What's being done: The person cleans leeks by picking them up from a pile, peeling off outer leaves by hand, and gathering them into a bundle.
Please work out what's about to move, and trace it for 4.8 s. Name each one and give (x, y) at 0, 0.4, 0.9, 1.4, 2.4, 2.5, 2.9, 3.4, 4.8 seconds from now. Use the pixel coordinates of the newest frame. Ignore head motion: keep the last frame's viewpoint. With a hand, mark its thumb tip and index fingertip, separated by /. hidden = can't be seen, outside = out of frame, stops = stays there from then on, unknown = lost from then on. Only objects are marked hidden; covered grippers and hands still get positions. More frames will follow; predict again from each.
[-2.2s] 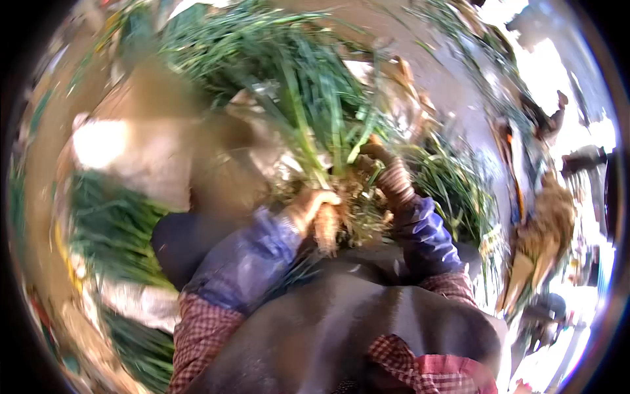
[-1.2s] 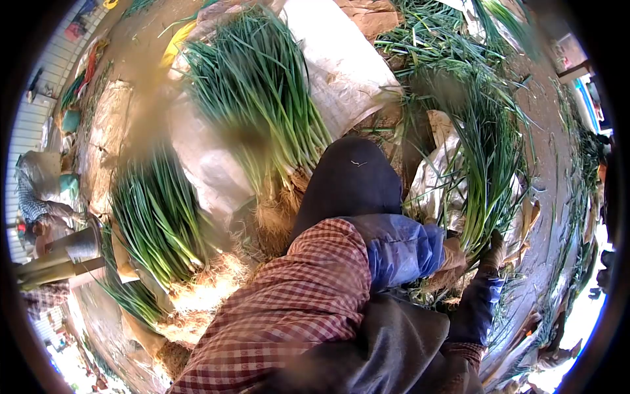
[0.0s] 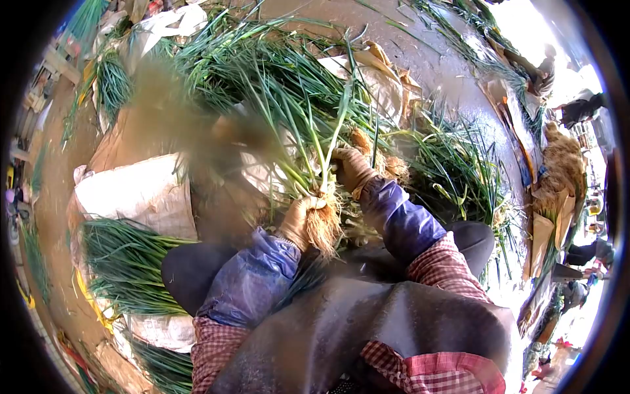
bunch of leeks with roots: (300, 163) (299, 159) (311, 154) (306, 158) (293, 171) (295, 173) (295, 166) (298, 169) (267, 145)
left hand: (321, 200)/(330, 189) (308, 198)/(323, 187) (315, 199)/(327, 196) (324, 196)/(329, 195) (324, 195)/(325, 189) (321, 193)/(323, 189) (324, 196)/(326, 191) (329, 201)/(326, 193) (300, 182)/(302, 169)
right hand: (327, 149)/(326, 148) (342, 208)/(337, 202) (321, 171)/(325, 171) (352, 124)/(349, 129) (339, 176)/(344, 178) (338, 187)/(339, 186) (352, 223)/(349, 217) (338, 162)/(343, 171) (433, 208)/(425, 204)

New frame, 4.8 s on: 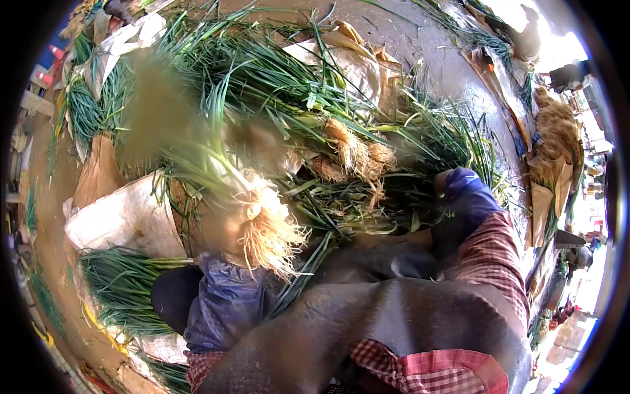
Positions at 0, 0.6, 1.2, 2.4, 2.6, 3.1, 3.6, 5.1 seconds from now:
bunch of leeks with roots: (217, 172) (241, 175) (251, 180) (258, 174) (255, 178) (265, 186) (260, 179) (252, 175)
left hand: (258, 209)/(261, 192) (285, 217)/(291, 192) (299, 210)/(304, 193) (292, 205)/(306, 198) (286, 199)/(301, 195) (286, 199)/(302, 195) (304, 204)/(303, 192) (285, 208)/(306, 196)
right hand: (424, 196)/(414, 192) (343, 139)/(348, 132) (335, 158)/(337, 161) (305, 134)/(300, 138) (310, 162)/(306, 162) (306, 237)/(308, 240) (306, 175)/(308, 178) (423, 169)/(415, 168)

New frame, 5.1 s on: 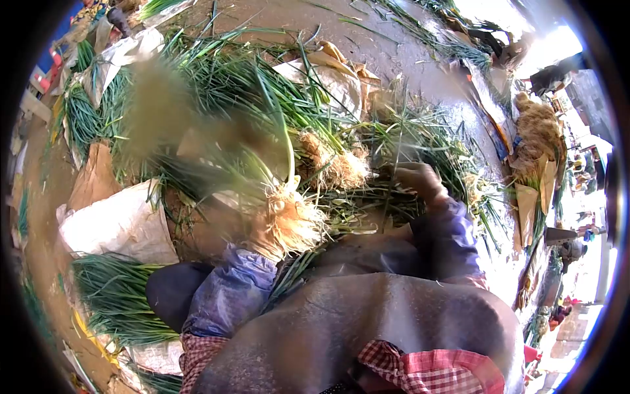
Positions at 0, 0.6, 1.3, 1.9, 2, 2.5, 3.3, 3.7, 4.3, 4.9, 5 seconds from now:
bunch of leeks with roots: (246, 172) (226, 168) (240, 162) (239, 181) (238, 182) (255, 184) (249, 172) (249, 175) (254, 171) stops
left hand: (275, 202)/(294, 192) (251, 205)/(269, 188) (278, 203)/(291, 189) (268, 203)/(284, 197) (267, 202)/(284, 194) (281, 207)/(291, 204) (268, 207)/(282, 195) (265, 205)/(279, 192) (274, 207)/(286, 194) stops
right hand: (399, 167)/(392, 168) (324, 112)/(336, 116) (289, 166)/(275, 172) (298, 151)/(294, 158) (305, 158)/(301, 161) (289, 178)/(292, 183) (295, 172)/(294, 138) (309, 203)/(297, 202) (293, 189)/(291, 184) (287, 187)/(287, 183) (290, 191)/(292, 186)

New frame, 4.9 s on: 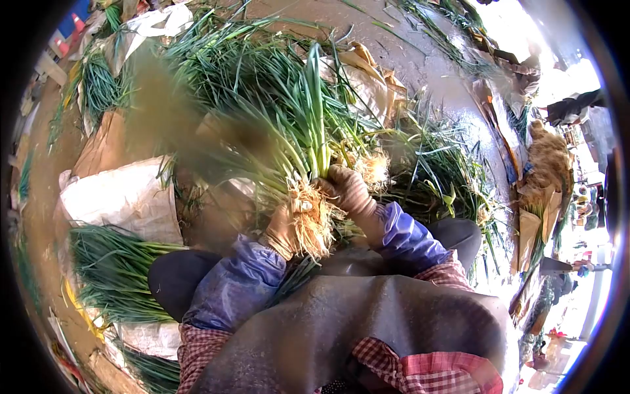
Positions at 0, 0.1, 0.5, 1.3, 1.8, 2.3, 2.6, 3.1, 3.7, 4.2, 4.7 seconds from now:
bunch of leeks with roots: (287, 158) (286, 158) (292, 158) (296, 158) (293, 157) (244, 151) (269, 155) (277, 154) (268, 160) (275, 158) (276, 158)
left hand: (300, 196)/(315, 193) (302, 196)/(316, 192) (299, 206)/(310, 195) (305, 208)/(317, 191) (291, 193)/(310, 187) (266, 191)/(291, 181) (278, 189)/(301, 180) (286, 198)/(300, 179) (295, 205)/(309, 180) (295, 202)/(306, 186) (284, 209)/(306, 185)
right hand: (314, 182)/(314, 178) (317, 187)/(319, 182) (346, 166)/(335, 172) (343, 232)/(340, 222) (331, 191)/(322, 169) (369, 197)/(359, 190) (360, 166)/(361, 163) (359, 154)/(351, 157) (337, 163)/(334, 155) (314, 167)/(308, 181) (329, 138)/(322, 146)

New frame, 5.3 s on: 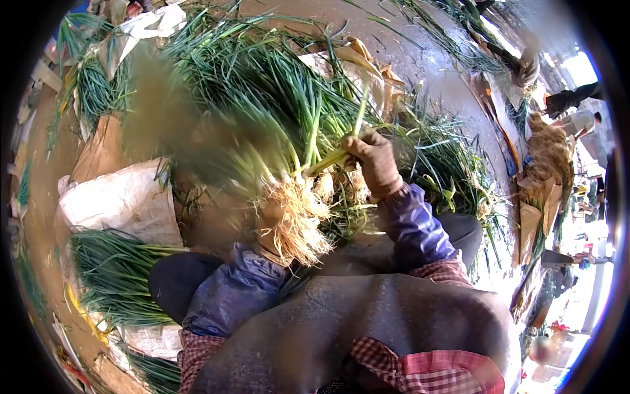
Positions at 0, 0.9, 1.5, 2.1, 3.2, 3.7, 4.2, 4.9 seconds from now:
bunch of leeks with roots: (270, 158) (276, 157) (286, 158) (285, 158) (278, 162) (296, 176) (290, 169) (289, 196)
left hand: (286, 206)/(308, 184) (293, 204)/(315, 178) (299, 209)/(311, 189) (298, 199)/(306, 190) (300, 208)/(318, 187) (333, 210)/(337, 196) (352, 222)/(360, 219) (315, 194)/(328, 177)
right hand: (350, 138)/(348, 140) (317, 164)/(313, 164) (344, 143)/(340, 151) (400, 139)/(394, 139) (323, 204)/(319, 194) (336, 210)/(334, 179) (352, 199)/(337, 183) (370, 231)/(355, 210)

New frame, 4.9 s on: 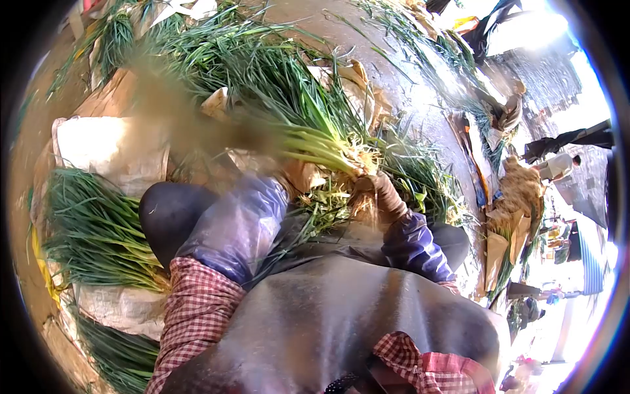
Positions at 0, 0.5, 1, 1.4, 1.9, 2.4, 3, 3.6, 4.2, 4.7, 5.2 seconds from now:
bunch of leeks with roots: (300, 144) (302, 140) (323, 123) (314, 146) (309, 152) (308, 155) (377, 118) (352, 155) (354, 139) (354, 127) (339, 107)
left hand: (317, 154)/(328, 145) (334, 160)/(337, 151) (367, 208)/(373, 200) (356, 202)/(360, 189) (348, 197)/(340, 192) (362, 213)/(359, 208) (331, 203)/(332, 183) (407, 232)/(407, 230) (330, 121)/(371, 128) (373, 169)/(366, 151) (303, 129)/(316, 110)
right hand: (362, 179)/(350, 167) (358, 179)/(351, 168) (388, 152)/(373, 150) (375, 177)/(363, 169) (362, 183)/(352, 173) (357, 184)/(350, 171) (464, 145)/(450, 134) (421, 178)/(413, 160) (438, 182)/(429, 151) (411, 165)/(401, 155) (413, 191)/(413, 144)

